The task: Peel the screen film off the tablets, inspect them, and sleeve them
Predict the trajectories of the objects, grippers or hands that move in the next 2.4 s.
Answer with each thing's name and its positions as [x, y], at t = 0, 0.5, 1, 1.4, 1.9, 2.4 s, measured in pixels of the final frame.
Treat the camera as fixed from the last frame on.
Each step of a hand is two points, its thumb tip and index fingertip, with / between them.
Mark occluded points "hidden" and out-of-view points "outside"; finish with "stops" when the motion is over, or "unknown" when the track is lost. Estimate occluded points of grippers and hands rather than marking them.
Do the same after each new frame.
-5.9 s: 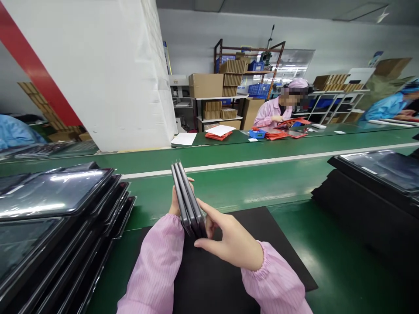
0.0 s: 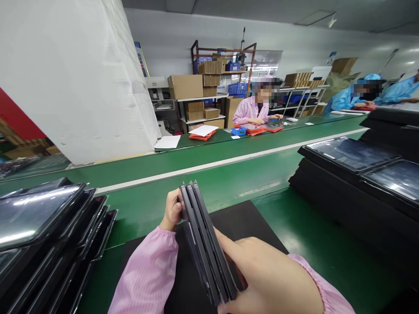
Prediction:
stack of three dark tablets: [206, 242] [206, 241] [210, 245] [208, 248] [209, 249] [212, 230]
left hand: [179, 203]/[189, 199] [179, 203]/[190, 199] [182, 206]/[194, 203] [181, 211]/[194, 203] [184, 213]/[197, 204] [192, 206]/[199, 197]
right hand: outside/[197, 238] outside/[197, 232] [226, 307]/[202, 234] outside/[203, 236] [213, 305]/[206, 255] [232, 267]/[234, 249]

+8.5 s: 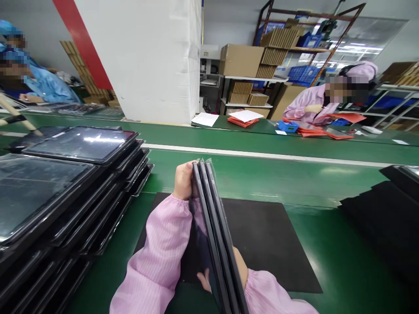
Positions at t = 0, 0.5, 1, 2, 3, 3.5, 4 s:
stack of three dark tablets: [213, 234] [210, 234] [211, 228] [229, 225] [232, 230] [227, 233] [208, 234]
left hand: [188, 162]/[201, 173] [186, 164]/[203, 174] [194, 172]/[215, 177] [225, 206]/[231, 173] [228, 200]/[235, 183] [234, 201]/[229, 184] [186, 223]/[208, 202]

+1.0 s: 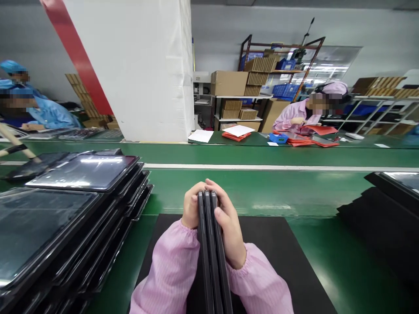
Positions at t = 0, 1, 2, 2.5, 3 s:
stack of three dark tablets: [213, 251] [229, 246] [232, 252] [227, 255] [211, 257]
left hand: [194, 195]/[213, 197] [223, 228]/[227, 194] [226, 222]/[231, 204] [231, 223]/[226, 205] [189, 248]/[208, 223]
right hand: [215, 207]/[206, 188] [236, 226]/[226, 192] [237, 227]/[228, 203] unknown

